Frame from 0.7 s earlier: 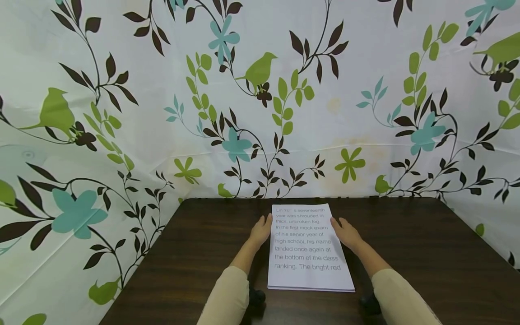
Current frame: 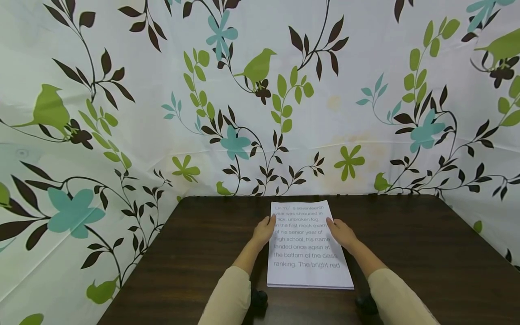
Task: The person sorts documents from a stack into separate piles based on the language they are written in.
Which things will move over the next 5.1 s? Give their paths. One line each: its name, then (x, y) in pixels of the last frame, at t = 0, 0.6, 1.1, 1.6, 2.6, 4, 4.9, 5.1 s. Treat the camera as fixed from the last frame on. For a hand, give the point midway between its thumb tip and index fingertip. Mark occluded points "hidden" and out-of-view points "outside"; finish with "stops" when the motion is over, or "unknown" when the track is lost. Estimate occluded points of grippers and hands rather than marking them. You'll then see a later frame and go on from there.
white sheet with English text: (305, 240) (305, 240) (308, 244) (308, 243) (286, 230) (235, 231) (226, 250) (226, 251)
left hand: (270, 218) (268, 226) (275, 239) (274, 238) (251, 227) (200, 227) (191, 243) (191, 245)
right hand: (331, 223) (334, 225) (336, 238) (339, 238) (317, 224) (268, 224) (256, 243) (257, 249)

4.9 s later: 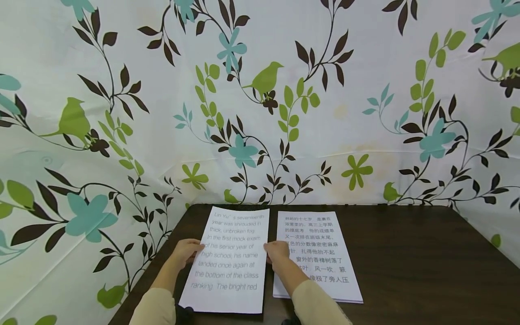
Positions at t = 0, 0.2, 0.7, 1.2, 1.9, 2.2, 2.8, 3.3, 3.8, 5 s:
left hand: (198, 249) (198, 251) (197, 252) (191, 247) (193, 236) (201, 231) (220, 224) (246, 226) (263, 235) (276, 242)
right hand: (262, 251) (264, 256) (263, 255) (260, 250) (268, 243) (276, 237) (310, 220) (331, 217) (346, 225) (345, 243)

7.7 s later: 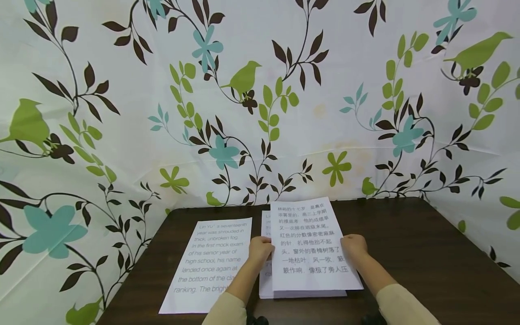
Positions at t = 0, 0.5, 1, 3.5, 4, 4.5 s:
white sheet with Chinese text: (308, 241) (323, 237) (342, 235) (379, 256) stops
left hand: (271, 249) (287, 243) (305, 242) (346, 263) (344, 261) (336, 253)

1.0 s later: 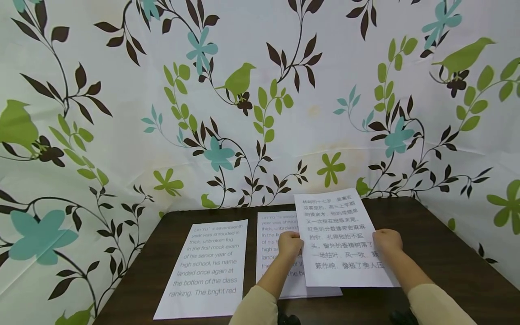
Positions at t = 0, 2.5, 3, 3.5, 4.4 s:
white sheet with Chinese text: (337, 235) (374, 255) stops
left hand: (301, 242) (342, 263) (339, 261) (332, 253) (290, 234)

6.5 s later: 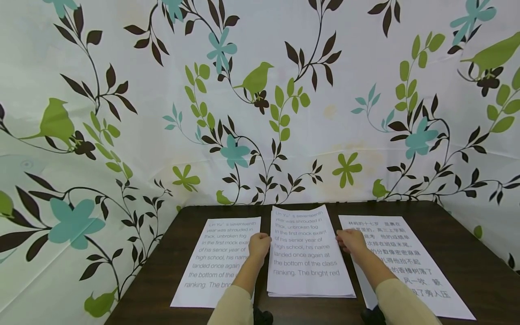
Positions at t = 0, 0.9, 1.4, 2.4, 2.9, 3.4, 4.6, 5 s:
white sheet with English text: (306, 249) (306, 250) (304, 244) (279, 236) (261, 236) (241, 239) (225, 250) (224, 254)
left hand: (267, 241) (270, 251) (267, 246) (242, 239) (223, 241) (203, 241) (183, 251) (184, 255)
right hand: (339, 236) (338, 251) (337, 247) (311, 236) (292, 238) (275, 239) (252, 249) (252, 253)

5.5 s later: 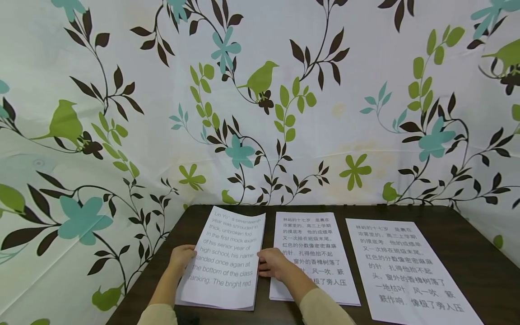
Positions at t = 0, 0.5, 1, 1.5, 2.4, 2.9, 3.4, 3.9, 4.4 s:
left hand: (189, 256) (188, 257) (183, 255) (188, 246) (209, 238) (221, 237) (239, 238) (255, 239) (266, 244)
right hand: (255, 259) (254, 260) (258, 259) (262, 254) (283, 245) (299, 239) (318, 237) (335, 238) (343, 243)

